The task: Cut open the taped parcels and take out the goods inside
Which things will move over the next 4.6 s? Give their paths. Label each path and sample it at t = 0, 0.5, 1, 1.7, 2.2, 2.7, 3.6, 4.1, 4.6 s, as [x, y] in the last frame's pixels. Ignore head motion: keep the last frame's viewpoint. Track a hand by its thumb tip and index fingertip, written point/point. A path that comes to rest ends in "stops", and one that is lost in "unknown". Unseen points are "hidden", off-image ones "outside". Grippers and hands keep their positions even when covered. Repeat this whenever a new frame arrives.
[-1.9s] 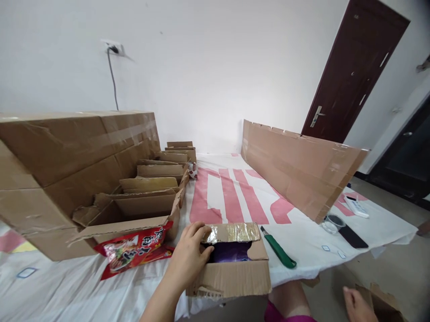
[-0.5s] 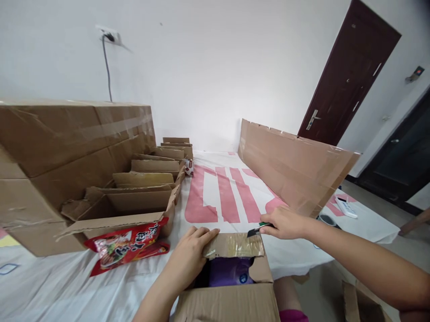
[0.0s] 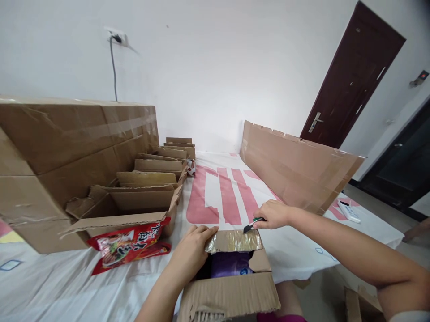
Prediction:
green utility knife: [257, 222] [257, 230] [255, 233] [249, 228] [250, 231] [251, 234] [251, 254] [254, 234] [253, 241]
right hand: [253, 227]/[262, 224] [255, 237]/[261, 232] [253, 237]/[261, 232] [250, 230]/[254, 227] [250, 235]/[255, 230] [249, 238]/[254, 233] [252, 253]/[257, 248] [249, 244]/[251, 237] [252, 241]/[258, 238]

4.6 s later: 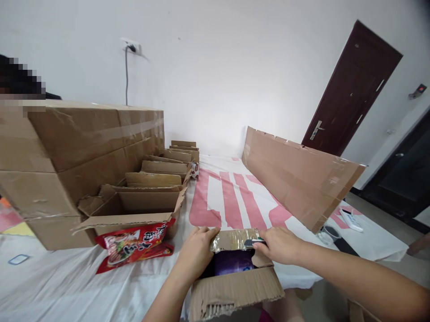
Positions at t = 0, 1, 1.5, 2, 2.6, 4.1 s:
green utility knife: [259, 242] [255, 242] [261, 229] [244, 242] [252, 245] [299, 278]
left hand: [205, 250]/[220, 230] [202, 250]/[219, 230] [204, 250]/[219, 229] [209, 250]/[224, 233] [213, 252]/[227, 234] [205, 252]/[216, 230]
right hand: [256, 244]/[261, 242] [250, 245]/[257, 238] [257, 237]/[254, 232] [239, 245]/[235, 245] [250, 251]/[246, 252] [306, 283]/[296, 275]

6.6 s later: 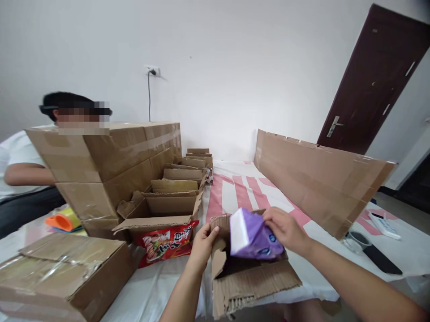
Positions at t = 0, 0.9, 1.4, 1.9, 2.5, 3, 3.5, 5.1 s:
small cardboard box with torn flaps: [249, 267] [246, 247] [245, 201] [246, 223] stops
purple tissue pack: [255, 236] [305, 244] [305, 244] [295, 227] [280, 203] [258, 232] [253, 263] [238, 232]
red noodle packet: [168, 242] [168, 242] [168, 242] [168, 242] [168, 242] [168, 242] [168, 242] [187, 203]
open cardboard box with wide flaps: [161, 215] [161, 215] [161, 215] [161, 215] [161, 215] [161, 215] [161, 215] [184, 186]
open cardboard box with yellowish flap: [175, 187] [175, 187] [175, 187] [175, 187] [175, 187] [175, 187] [175, 187] [189, 167]
open brown cardboard box: [183, 175] [183, 175] [183, 175] [183, 175] [183, 175] [183, 175] [183, 175] [194, 160]
small cardboard box with taped flaps: [199, 157] [199, 157] [199, 157] [199, 157] [199, 157] [199, 157] [199, 157] [207, 150]
left hand: [222, 226]/[221, 227] [218, 243]/[214, 234] [233, 209]/[226, 193] [265, 232]/[260, 229] [246, 212]/[232, 200] [240, 246]/[233, 225] [225, 273]/[213, 248] [193, 206]/[174, 199]
right hand: [268, 221]/[265, 225] [278, 266]/[274, 240] [259, 214]/[258, 201] unknown

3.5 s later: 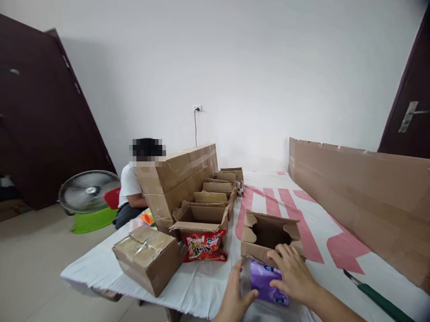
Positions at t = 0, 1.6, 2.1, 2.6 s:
purple tissue pack: [266, 283] [256, 247] stops
red noodle packet: [204, 246] [220, 212] [220, 206] [219, 206]
open cardboard box with wide flaps: [200, 222] [217, 197] [218, 192] [217, 191]
open cardboard box with yellowish flap: [210, 199] [221, 180] stops
open brown cardboard box: [217, 188] [225, 174] stops
small cardboard box with taped flaps: [232, 175] [235, 165] stops
left hand: [249, 289]/[239, 259] [224, 216]/[210, 208] [225, 210]/[211, 202] [224, 215]/[211, 206]

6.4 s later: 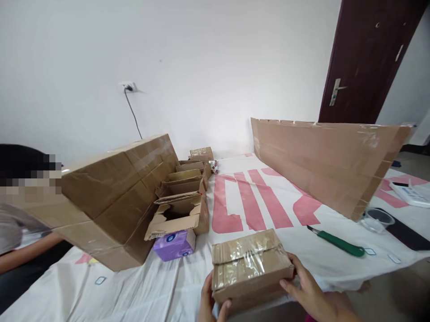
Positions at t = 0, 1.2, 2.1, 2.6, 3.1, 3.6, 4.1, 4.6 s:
green utility knife: [338, 242] [318, 227] [264, 244] [273, 245] [263, 245] [298, 231] [290, 245] [280, 264]
right hand: [282, 280]/[279, 255] [318, 228]/[312, 221] [268, 252]/[253, 250] [290, 241]/[276, 242] [274, 250]/[259, 245] [303, 236]/[296, 233] [296, 244]/[291, 244] [286, 248]/[294, 252]

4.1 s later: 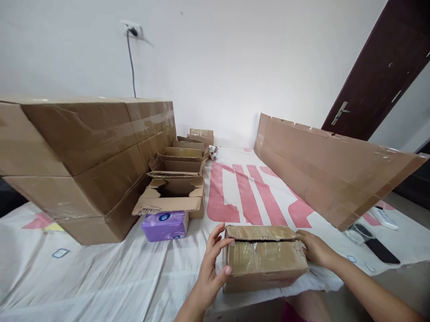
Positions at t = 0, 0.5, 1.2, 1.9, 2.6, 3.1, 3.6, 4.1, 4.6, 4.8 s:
green utility knife: [310, 247] [305, 267] [305, 267] [305, 267] [305, 267] [305, 267] [305, 267] [305, 267] [305, 267] hidden
small parcel with glossy tape: [263, 258] [264, 258] [265, 270] [267, 274] [269, 274] [266, 262] [252, 257] [243, 253] [238, 259] [232, 255]
pink wet wipes pack: hidden hidden [261, 259] [261, 259] [260, 262] [257, 255] [264, 206] [282, 217] [287, 220] [287, 220]
left hand: [229, 267]/[232, 242] [231, 267]/[233, 242] [202, 237]/[207, 234] [232, 262]/[243, 250] [235, 263]/[244, 254] [238, 297]/[226, 228] [226, 270]/[214, 222] [218, 260]/[208, 221] [211, 257]/[209, 224] [207, 246]/[211, 227]
right hand: [296, 244]/[290, 243] [299, 246]/[301, 251] [330, 310]/[315, 298] [294, 283]/[302, 288] [270, 275]/[255, 253] [266, 261]/[253, 246] [274, 217]/[268, 186] [283, 218]/[285, 206] [260, 235]/[253, 222] [257, 234]/[250, 217]

